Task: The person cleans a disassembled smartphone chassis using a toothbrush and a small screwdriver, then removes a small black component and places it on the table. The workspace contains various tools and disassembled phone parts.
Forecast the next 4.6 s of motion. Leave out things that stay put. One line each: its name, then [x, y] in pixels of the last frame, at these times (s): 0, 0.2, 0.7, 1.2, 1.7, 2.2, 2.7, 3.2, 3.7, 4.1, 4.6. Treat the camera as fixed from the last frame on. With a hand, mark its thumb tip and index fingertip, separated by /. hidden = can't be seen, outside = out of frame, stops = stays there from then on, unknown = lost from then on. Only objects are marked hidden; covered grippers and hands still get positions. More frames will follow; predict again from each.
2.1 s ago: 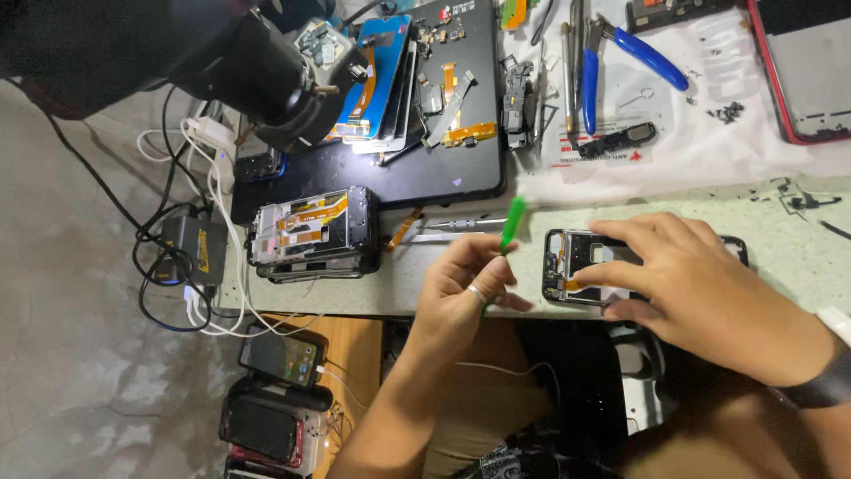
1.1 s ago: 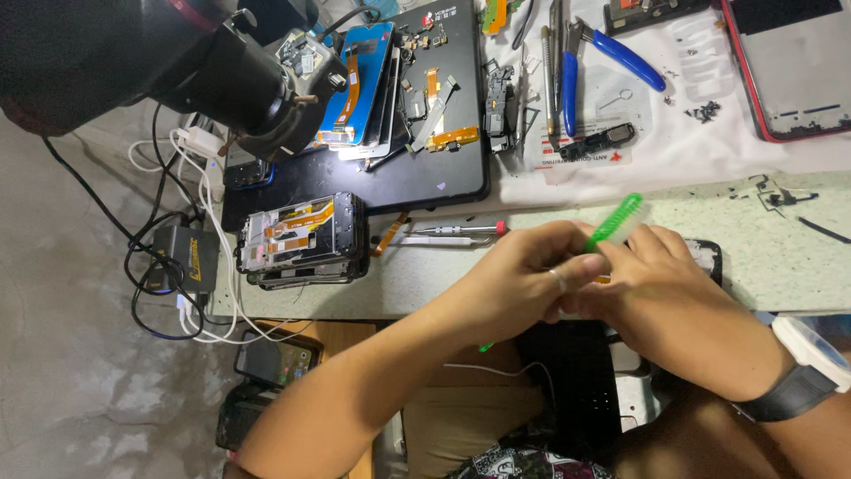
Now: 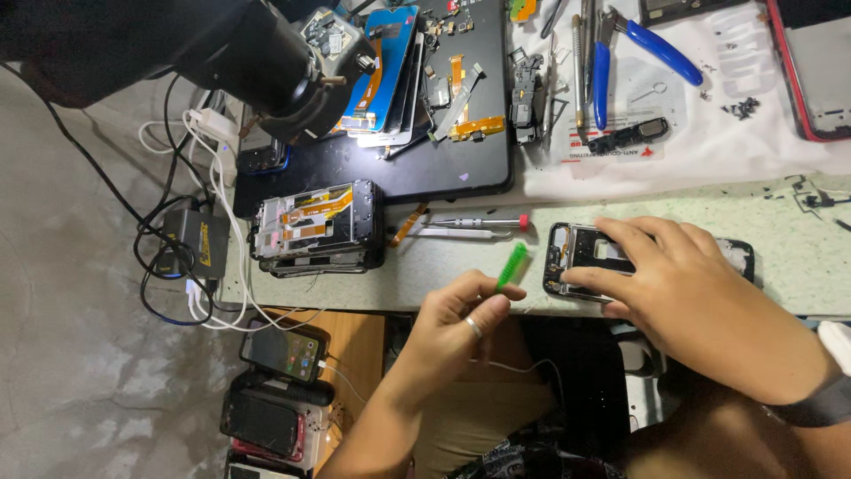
green toothbrush: [484, 309] [459, 301] [486, 286] [493, 296] [502, 326] [511, 326] [496, 256] [501, 253] [490, 264] [516, 321] [456, 259]
left hand: [502, 302]/[514, 294] [483, 305]/[482, 272] [494, 282]/[515, 272] [501, 298]/[519, 295] [512, 318]/[519, 326] [519, 317]/[519, 322] [504, 255]/[521, 250] [509, 257]/[526, 246] [499, 268]/[512, 257] [517, 313]/[527, 311] [471, 261]/[473, 247]
right hand: [610, 311]/[571, 270] [615, 314]/[584, 273] [617, 315]/[588, 275] [616, 314]/[587, 276] [617, 312]/[587, 276] [618, 310]/[588, 274] [618, 315]/[584, 278] [615, 315]/[584, 280] [615, 312]/[587, 274] [615, 312]/[589, 280] [617, 313]/[581, 277]

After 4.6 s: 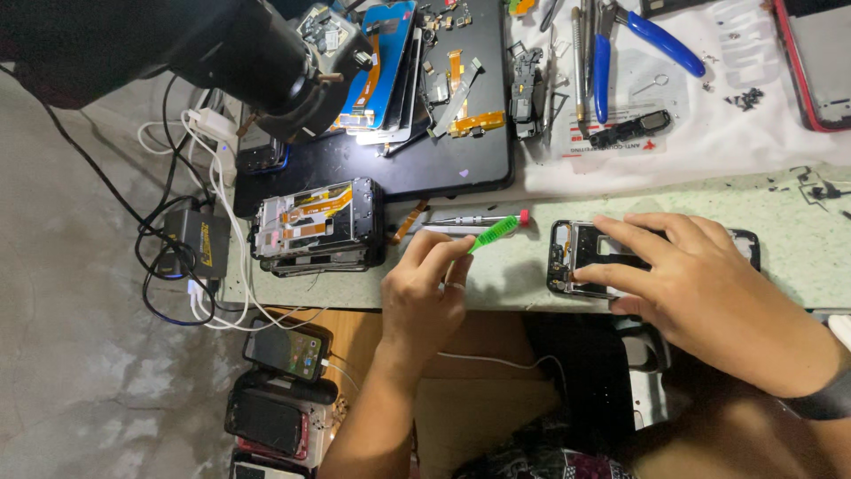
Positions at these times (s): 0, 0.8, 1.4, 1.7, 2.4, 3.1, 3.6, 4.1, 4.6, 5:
small black speaker module: [630, 129] [630, 129] [630, 129] [630, 129] [630, 129] [630, 129] [630, 129] [630, 129] [630, 129] [659, 113]
left hand: [470, 256]/[473, 242] [447, 255]/[471, 232] [540, 295]/[564, 275] [546, 294]/[565, 271] [538, 318]/[553, 282] [542, 302]/[562, 272] [535, 309]/[562, 271] [545, 312]/[552, 288] [532, 292]/[554, 273] [641, 148]/[647, 134]
right hand: [619, 307]/[582, 271] [619, 308]/[574, 275] [626, 300]/[574, 269] [619, 306]/[577, 268] [622, 307]/[582, 269] [642, 294]/[576, 265] [627, 299]/[580, 265] [640, 317]/[571, 265] [636, 302]/[572, 266] [639, 302]/[571, 269]

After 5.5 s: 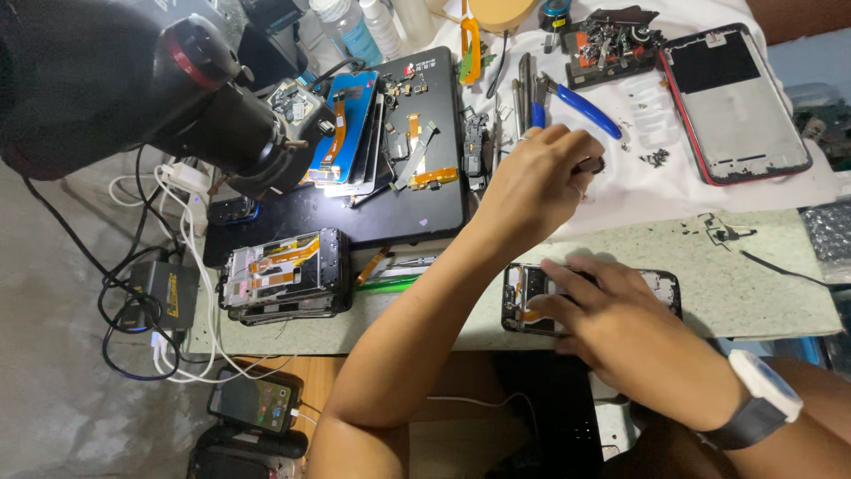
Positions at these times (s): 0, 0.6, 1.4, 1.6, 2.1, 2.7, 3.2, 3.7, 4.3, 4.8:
green toothbrush: [400, 282] [400, 282] [400, 282] [400, 282] [410, 293] [409, 261] [430, 241] [460, 280] [472, 280] [433, 283]
small black speaker module: [585, 165] [539, 256] [544, 286] [538, 277] [567, 245] [541, 249] [543, 251] [544, 243] [550, 239] [568, 239]
left hand: [585, 176]/[593, 155] [513, 254]/[516, 213] [528, 322]/[528, 310] [522, 324]/[530, 309] [408, 299]/[422, 277] [434, 265]/[438, 248] [465, 257]/[472, 249] [481, 268]/[481, 267] [492, 279]/[494, 279] [462, 283]/[469, 286]
right hand: [562, 341]/[534, 301] [556, 290]/[563, 293] [585, 263]/[574, 245] [564, 282]/[550, 267] [588, 268]/[573, 247] [553, 272]/[541, 255] [560, 271]/[544, 257] [557, 271]/[543, 240] [563, 271]/[544, 238] [574, 234]/[571, 251]

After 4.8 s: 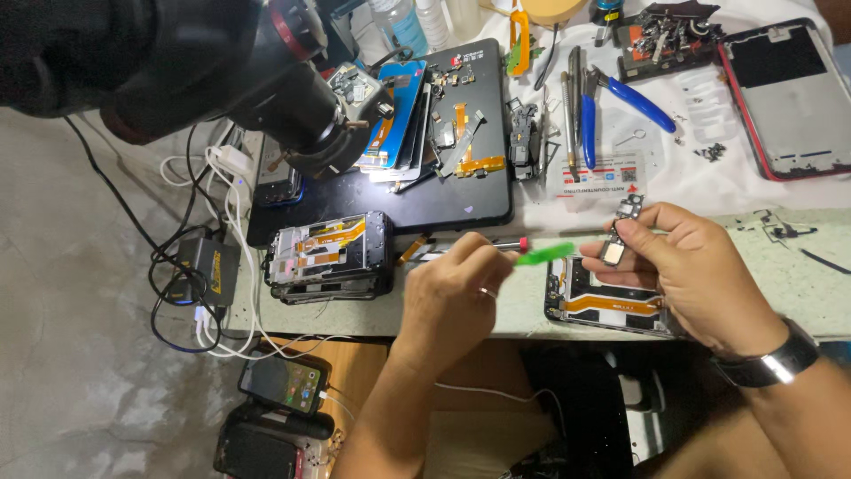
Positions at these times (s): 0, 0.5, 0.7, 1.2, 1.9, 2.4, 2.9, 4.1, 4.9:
green toothbrush: [489, 266] [498, 222] [484, 224] [474, 278] [462, 269] [462, 269] [462, 269] [462, 269] [473, 271]
small black speaker module: [621, 230] [594, 259] [599, 265] [659, 221] [578, 272] [561, 280] [559, 279] [559, 285] [561, 287]
left hand: [509, 271]/[517, 274] [511, 242]/[524, 240] [498, 236]/[504, 228] [466, 289]/[485, 274] [565, 273]/[561, 243] [550, 315]/[558, 299] [554, 307]/[555, 296] [505, 312]/[529, 287] [482, 287]/[505, 262]
right hand: [625, 226]/[620, 244] [600, 265]/[581, 258] [605, 267]/[590, 260] [661, 221]/[656, 232] [607, 278]/[593, 261] [599, 339]/[580, 275] [597, 338]/[579, 265] [604, 336]/[573, 284] [564, 319]/[570, 292]

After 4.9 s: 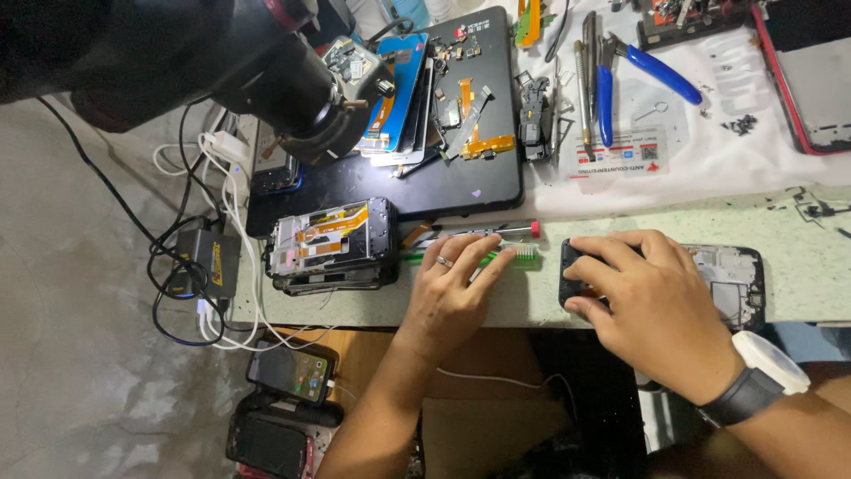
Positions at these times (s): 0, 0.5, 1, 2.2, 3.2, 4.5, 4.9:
left hand: [485, 276]/[510, 248] [547, 316]/[561, 300] [553, 316]/[560, 308] [536, 308]/[569, 289] [549, 309]/[562, 297] [474, 252]/[468, 250] [458, 241]/[446, 237]
right hand: [574, 307]/[579, 279] [578, 310]/[576, 270] [582, 316]/[573, 256] [585, 309]/[579, 267] [591, 305]/[572, 269] [600, 280]/[594, 265] [768, 169]/[758, 176]

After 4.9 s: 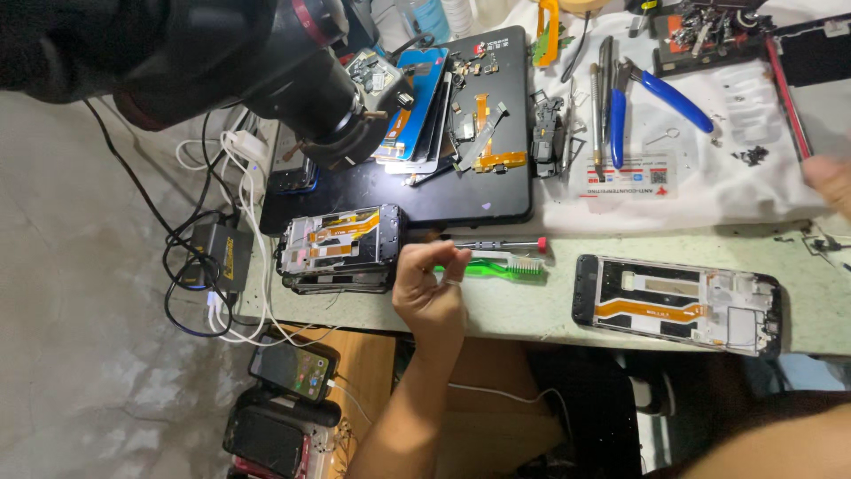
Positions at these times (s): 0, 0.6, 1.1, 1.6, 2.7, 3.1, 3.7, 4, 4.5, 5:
small silver screwdriver with red cap: [499, 245] [499, 245] [508, 250] [515, 250] [520, 174] [509, 149] [513, 136] [519, 135] stops
left hand: [470, 254]/[458, 249] [464, 260]/[455, 256] [485, 264]/[490, 243] [484, 266]/[494, 237] [563, 172]/[527, 153] [554, 163]/[515, 134] [550, 157]/[518, 127] [553, 156]/[523, 124] [556, 156]/[530, 119] [557, 156]/[529, 119]
right hand: [783, 201]/[773, 207] [616, 244]/[622, 228] [550, 262]/[538, 242] [552, 264]/[552, 250] outside outside outside outside outside outside

